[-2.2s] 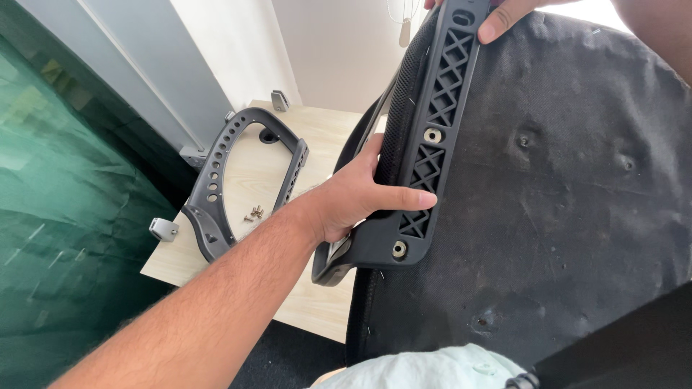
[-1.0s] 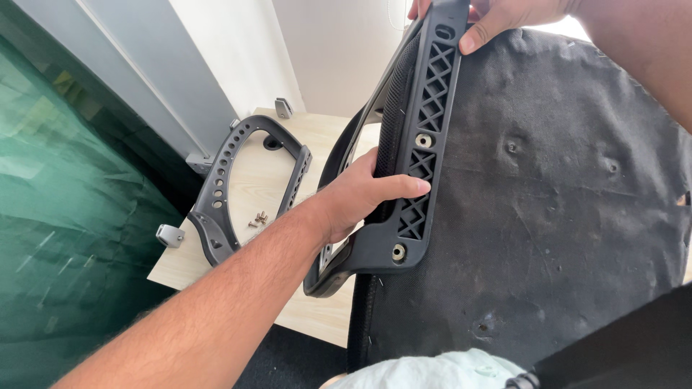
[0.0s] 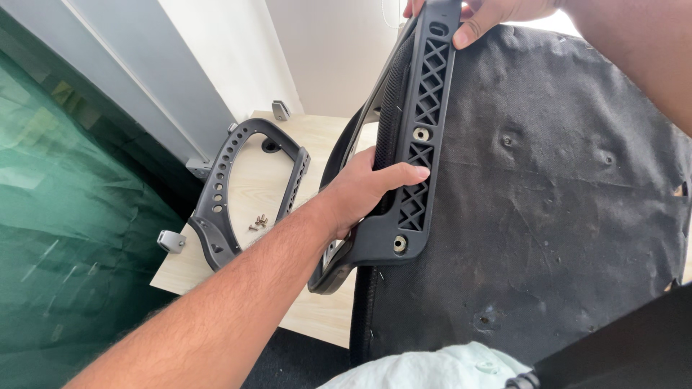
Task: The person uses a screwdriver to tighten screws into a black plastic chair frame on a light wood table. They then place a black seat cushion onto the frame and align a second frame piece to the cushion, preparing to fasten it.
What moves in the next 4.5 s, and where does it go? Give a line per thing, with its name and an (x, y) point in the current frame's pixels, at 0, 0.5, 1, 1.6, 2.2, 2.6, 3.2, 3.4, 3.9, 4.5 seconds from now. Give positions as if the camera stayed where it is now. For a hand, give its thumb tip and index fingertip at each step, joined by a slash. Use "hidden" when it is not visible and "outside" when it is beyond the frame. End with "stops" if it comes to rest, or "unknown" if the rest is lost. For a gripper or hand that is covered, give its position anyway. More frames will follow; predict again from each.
black plastic armrest with lattice bracket: (418, 144) (413, 151) (415, 152) (414, 150) (412, 154) (413, 157) (409, 164) (408, 164) (407, 162) (393, 135)
left hand: (421, 173)/(417, 170) (429, 166)/(416, 173) (431, 168)/(421, 169) (436, 167)/(425, 157) (432, 171)/(421, 160) (433, 172)/(423, 159) (426, 177)/(425, 165) (427, 178)/(424, 169) (424, 177)/(422, 158) (413, 148)/(398, 148)
right hand: (448, 54)/(414, 18) (445, 61)/(413, 21) (447, 60)/(413, 20) (451, 68)/(407, 25) (450, 70)/(417, 26) (436, 102)/(426, 67) (430, 174)/(419, 138) (429, 196)/(422, 150) (452, 220)/(453, 161) (600, 269)/(619, 223)

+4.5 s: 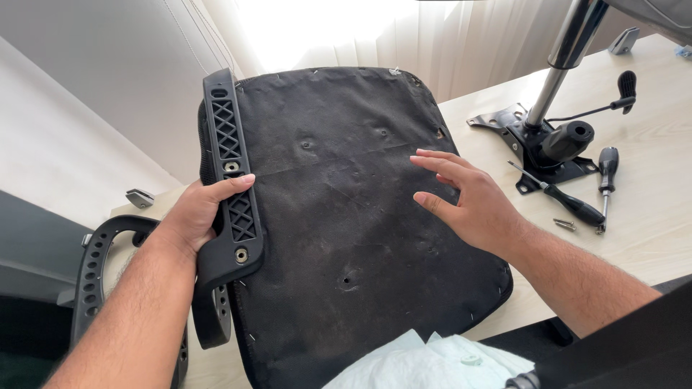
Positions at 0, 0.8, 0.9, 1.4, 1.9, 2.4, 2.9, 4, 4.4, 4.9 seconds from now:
black plastic armrest with lattice bracket: (231, 175) (227, 199) (227, 200) (225, 205) (226, 202) (226, 201) (230, 202) stops
long black-handled screwdriver: (562, 198) (562, 198) (562, 198) (562, 198) (562, 198) (562, 198) (562, 198) (562, 198) (579, 199) (568, 201)
left hand: (248, 178)/(248, 183) (244, 204)/(243, 192) (244, 205)/(245, 193) (245, 209)/(245, 197) (243, 201)/(246, 202) (244, 199)/(247, 198) (248, 202)/(251, 201) (241, 182)/(247, 189) (238, 184)/(245, 191) (237, 185)/(241, 193)
right hand: (415, 198)/(412, 160) (330, 259)/(308, 230) (308, 277)/(283, 248) (276, 286)/(247, 274) (268, 291)/(245, 273) (269, 285)/(246, 272) (272, 285)/(249, 270) (527, 216)/(543, 187) (525, 220)/(541, 186) (550, 221)/(552, 192)

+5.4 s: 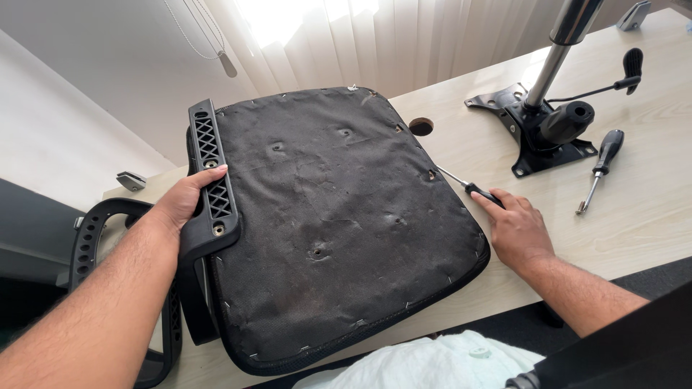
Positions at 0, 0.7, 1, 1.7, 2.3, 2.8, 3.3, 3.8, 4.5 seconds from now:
black plastic armrest with lattice bracket: (215, 191) (216, 192) (216, 192) (216, 200) (216, 200) (210, 177) (154, 86) (153, 96) (162, 161)
black seat cushion: (327, 200) (327, 200) (327, 200) (327, 200) (327, 200) (321, 192) (296, 79) (288, 87) (278, 189)
left hand: (223, 168)/(230, 178) (223, 169)/(230, 178) (223, 169)/(232, 177) (222, 176)/(229, 186) (223, 175)/(230, 184) (216, 153)/(224, 162) (156, 37)/(167, 56) (153, 55)/(169, 72) (166, 127)/(171, 134)
right hand: (494, 212)/(479, 195) (578, 220)/(582, 215) (557, 203)/(581, 179) (558, 116)/(582, 105) (457, 196)/(466, 208) (436, 180)/(450, 186) (461, 47)/(467, 62) (479, 40)/(454, 48) (447, 186)/(428, 178)

